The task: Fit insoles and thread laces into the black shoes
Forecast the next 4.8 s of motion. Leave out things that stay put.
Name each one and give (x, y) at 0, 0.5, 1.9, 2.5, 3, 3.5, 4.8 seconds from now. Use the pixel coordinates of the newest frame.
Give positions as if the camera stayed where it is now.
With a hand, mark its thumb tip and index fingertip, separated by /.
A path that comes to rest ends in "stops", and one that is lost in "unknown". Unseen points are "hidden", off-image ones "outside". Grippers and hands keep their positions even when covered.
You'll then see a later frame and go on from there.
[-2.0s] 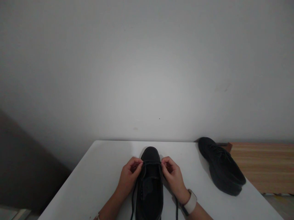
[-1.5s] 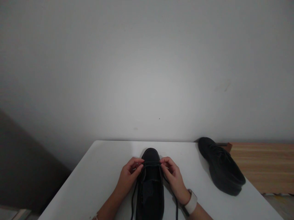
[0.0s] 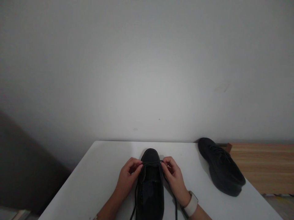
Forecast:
black shoelace: (151, 163) (151, 162) (151, 157) (151, 157) (151, 157) (150, 157) (92, 187)
left hand: (143, 165)/(143, 166) (142, 164)/(141, 167) (140, 161)/(138, 166) (139, 161)/(139, 164) (140, 161)/(140, 164) (117, 155)/(120, 157) (89, 175)/(93, 178)
right hand: (162, 163)/(162, 165) (162, 163)/(162, 166) (165, 160)/(164, 166) (166, 159)/(165, 167) (166, 160)/(163, 165) (185, 156)/(179, 158) unknown

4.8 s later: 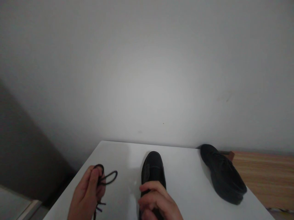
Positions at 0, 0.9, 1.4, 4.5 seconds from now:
black shoe: (153, 178) (154, 196) (153, 186) (116, 180)
black shoelace: (103, 182) (73, 212) stops
left hand: (101, 171)/(102, 174) (140, 217)/(139, 203) outside/(147, 196) outside/(111, 207)

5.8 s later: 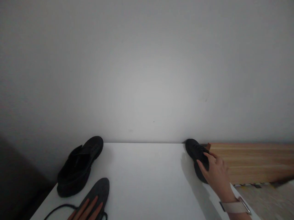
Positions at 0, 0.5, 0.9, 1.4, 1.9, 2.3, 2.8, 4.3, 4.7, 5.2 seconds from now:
black shoe: (199, 160) (197, 170) (149, 185) (147, 183) (145, 181) stops
black shoelace: (198, 151) (198, 160) (150, 176) (150, 174) (145, 175) (148, 174) (150, 171) (146, 172) (147, 172) (147, 170)
dark gray insole: (89, 207) (88, 204) (87, 200) stops
right hand: (199, 159)/(203, 154) (193, 172)/(193, 170) (143, 213)/(145, 217) (157, 176)/(153, 176) (153, 191)/(147, 182) (151, 178)/(148, 178) (154, 177)/(151, 177) (150, 176)/(150, 177) (151, 175)/(151, 180) (152, 173)/(152, 177)

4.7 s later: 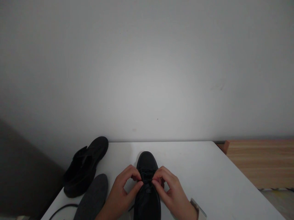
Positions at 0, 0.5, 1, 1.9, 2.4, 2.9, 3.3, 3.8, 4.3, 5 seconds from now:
black shoelace: (147, 179) (147, 177) (148, 176) (147, 176) (148, 175) (148, 175) (148, 175) (148, 174) stops
left hand: (143, 180)/(140, 184) (141, 177)/(140, 183) (139, 175)/(137, 181) (137, 176)/(135, 181) (130, 180)/(126, 191) (138, 173)/(138, 178) (139, 175)/(140, 178) (141, 175)/(139, 179) (138, 172)/(137, 179) (139, 175)/(138, 177)
right hand: (154, 181)/(154, 187) (155, 179)/(155, 183) (158, 177)/(158, 183) (157, 178)/(160, 182) (166, 176)/(167, 184) (156, 175)/(156, 178) (156, 177)/(156, 182) (157, 176)/(157, 180) (160, 173)/(160, 179) (159, 173)/(158, 175)

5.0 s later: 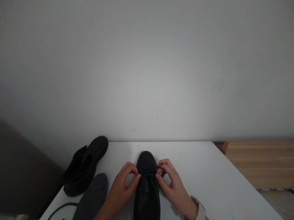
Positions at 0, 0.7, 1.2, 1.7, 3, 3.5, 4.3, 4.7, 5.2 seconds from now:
black shoelace: (147, 172) (148, 171) (147, 170) (147, 172) (148, 171) (148, 170) (148, 167) (153, 181) (147, 177)
left hand: (138, 174)/(138, 176) (129, 168)/(129, 169) (116, 164)/(117, 165) (130, 165)/(130, 175) (138, 171)/(138, 173) (135, 169)/(135, 172) (108, 164)/(112, 164) (100, 169)/(119, 189) (137, 170)/(141, 170)
right hand: (159, 172)/(158, 175) (170, 164)/(170, 170) (179, 166)/(176, 171) (165, 165)/(164, 172) (158, 170)/(159, 169) (167, 163)/(166, 163) (186, 158)/(187, 159) (198, 192)/(174, 201) outside/(166, 197)

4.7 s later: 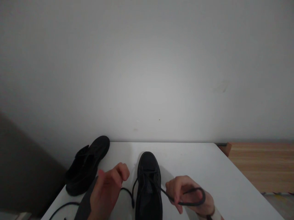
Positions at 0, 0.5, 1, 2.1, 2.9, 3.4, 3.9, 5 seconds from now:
black shoe: (149, 187) (149, 187) (149, 187) (149, 187) (148, 197) (149, 204) (149, 204) (151, 206)
black shoelace: (154, 182) (148, 178) (130, 176) (125, 176) (70, 162) hidden hidden (99, 201)
left hand: (101, 169)/(120, 189) (138, 171)/(142, 171) (121, 165)/(122, 163) (113, 166)/(113, 164) (57, 139)/(48, 144) unknown
right hand: (200, 194)/(176, 203) outside/(167, 199) (177, 182)/(163, 179) (162, 169)/(160, 174) (156, 178)/(155, 166) (154, 179)/(155, 167) (155, 179)/(155, 167) (154, 183)/(155, 168)

